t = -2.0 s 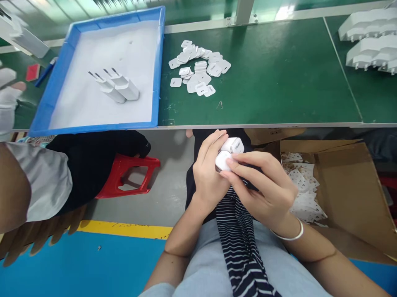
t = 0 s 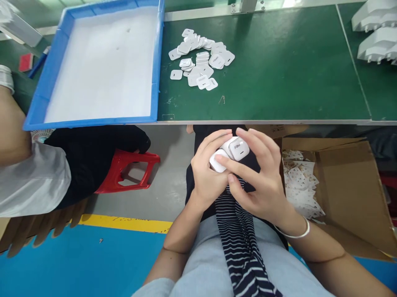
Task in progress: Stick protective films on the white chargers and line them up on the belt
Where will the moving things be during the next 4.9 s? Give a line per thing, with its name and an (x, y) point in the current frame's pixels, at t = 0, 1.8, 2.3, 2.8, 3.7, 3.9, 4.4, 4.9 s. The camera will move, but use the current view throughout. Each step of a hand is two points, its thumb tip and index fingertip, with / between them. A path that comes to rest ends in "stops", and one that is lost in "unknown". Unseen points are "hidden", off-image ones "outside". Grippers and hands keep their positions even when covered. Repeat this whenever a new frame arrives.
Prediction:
pair of white chargers: (229, 154) hidden hidden (126, 87) stops
pair of white chargers: hidden outside outside outside (247, 137) (239, 140) (234, 147) (240, 150)

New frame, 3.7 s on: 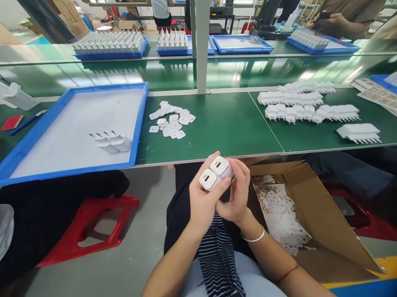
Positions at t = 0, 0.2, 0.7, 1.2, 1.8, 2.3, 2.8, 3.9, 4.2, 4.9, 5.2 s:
pair of white chargers: (215, 173) (210, 176) (207, 182) (212, 184) (211, 203) (203, 194) (203, 194) (206, 194) (208, 197) (210, 200) (209, 202)
white protective film: hidden hidden hidden hidden hidden (217, 196) (217, 197) (228, 178) (217, 190) (214, 194) (214, 195)
left hand: (231, 178)/(217, 154) (226, 179)/(213, 157) (226, 189)/(215, 165) (231, 217)/(209, 155) (224, 223)/(231, 191) (218, 209)/(217, 184) (217, 211)/(217, 184) (216, 196)/(213, 179) (214, 196)/(213, 180) (213, 199)/(215, 184) (215, 200)/(215, 185)
right hand: (213, 190)/(232, 162) (215, 202)/(225, 167) (215, 195)/(217, 172) (214, 182)/(205, 181) (206, 191)/(199, 200) (218, 179)/(211, 175) (215, 178)/(214, 179) (227, 182)/(230, 180) (219, 196)/(218, 180) (216, 199)/(214, 179) (215, 200)/(214, 178)

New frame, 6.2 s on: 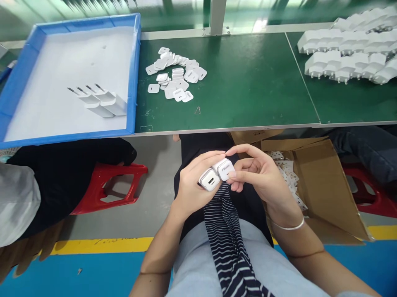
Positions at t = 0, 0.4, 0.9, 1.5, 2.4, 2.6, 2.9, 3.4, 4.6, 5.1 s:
pair of white chargers: (215, 176) (217, 175) (216, 173) (211, 173) (199, 168) (198, 172) (190, 169) (201, 165) (207, 174) (207, 174)
white protective film: (226, 170) (227, 170) (225, 168) (221, 169) (206, 163) (204, 167) (196, 164) (206, 157) (214, 163) (213, 162)
white protective film: hidden hidden hidden hidden (184, 96) (184, 97) (183, 96) (207, 168) (202, 183) (200, 183)
left hand: (225, 175)/(228, 161) (226, 176)/(230, 160) (226, 174)/(228, 159) (230, 182)/(225, 158) (212, 172)/(209, 157) (208, 176)/(206, 161) (201, 171)/(196, 157) (211, 167)/(207, 154) (215, 172)/(215, 159) (215, 172)/(215, 159)
right hand: (225, 176)/(226, 156) (228, 175)/(227, 158) (225, 174)/(228, 157) (235, 157)/(224, 155) (204, 121)/(205, 115) (178, 100)/(185, 96) (186, 97)/(181, 96) (209, 166)/(214, 161) (206, 180)/(201, 169) (204, 181)/(200, 169)

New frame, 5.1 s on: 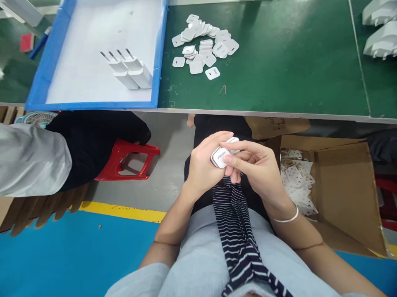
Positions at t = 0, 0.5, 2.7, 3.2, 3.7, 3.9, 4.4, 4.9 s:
pair of white chargers: (224, 154) (225, 154) hidden (90, 51) (90, 51) (90, 51) (90, 51) hidden
pair of white chargers: hidden hidden outside outside outside outside (290, 112) (242, 124)
right hand: (222, 158)/(219, 147) (222, 157)/(227, 138) (235, 144)/(226, 121) (279, 112)/(268, 104) outside outside (303, 122)/(279, 102) (234, 144)/(247, 111)

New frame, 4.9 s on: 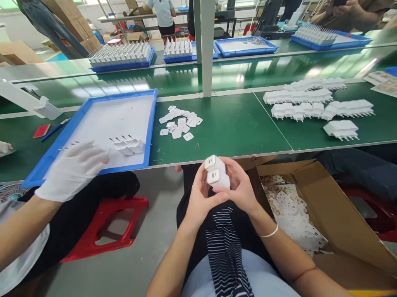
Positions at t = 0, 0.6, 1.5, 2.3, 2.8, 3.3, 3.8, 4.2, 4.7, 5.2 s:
pair of white chargers: (216, 172) (185, 180) (187, 183) (205, 182) (208, 185) (208, 187) (208, 188) (209, 188) (210, 189) (212, 190)
white protective film: hidden hidden (196, 132) (230, 169) (219, 178) (218, 179) (218, 180) (218, 181) (218, 181) (223, 182)
white protective film: hidden hidden (187, 137) (200, 164) (204, 166) (206, 167) (206, 168) (206, 169) (206, 170) (209, 170)
left hand: (231, 194)/(213, 160) (190, 174)/(187, 164) (201, 186)/(196, 168) (218, 182)/(212, 164) (218, 183)/(217, 168) (218, 185)/(217, 169) (218, 185)/(217, 170) (218, 185)/(218, 171) (219, 186)/(219, 172) (221, 186)/(221, 172)
right hand: (215, 188)/(218, 162) (195, 188)/(188, 168) (194, 136)/(196, 135) (229, 173)/(228, 157) (218, 183)/(214, 170) (218, 186)/(214, 172) (217, 186)/(213, 174) (216, 187)/(213, 175) (216, 187)/(215, 170) (220, 188)/(221, 169)

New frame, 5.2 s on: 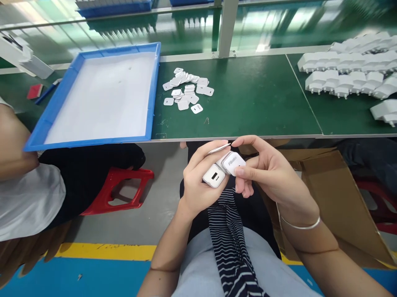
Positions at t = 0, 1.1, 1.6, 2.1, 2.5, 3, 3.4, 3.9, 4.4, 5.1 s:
pair of white chargers: (220, 171) (220, 168) (219, 169) (220, 170) (221, 169) (221, 171) (221, 169) (215, 167) (211, 171) (217, 172)
white protective film: (234, 163) (237, 162) (233, 163) (232, 163) (233, 163) (231, 164) (229, 162) (223, 163) (220, 167) (225, 167)
left hand: (231, 168)/(235, 152) (231, 167)/(235, 150) (232, 167)/(235, 150) (232, 167)/(235, 151) (232, 168)/(236, 152) (230, 169)/(237, 153) (230, 167)/(234, 152) (233, 175)/(229, 154) (230, 183)/(225, 159) (235, 179)/(231, 157)
right hand: (231, 170)/(233, 148) (235, 167)/(239, 153) (233, 168)/(237, 156) (231, 169)/(236, 157) (230, 171)/(234, 153) (227, 169)/(230, 154) (225, 166)/(229, 153) (225, 156)/(224, 145) (226, 150)/(223, 153) (225, 154)/(231, 153)

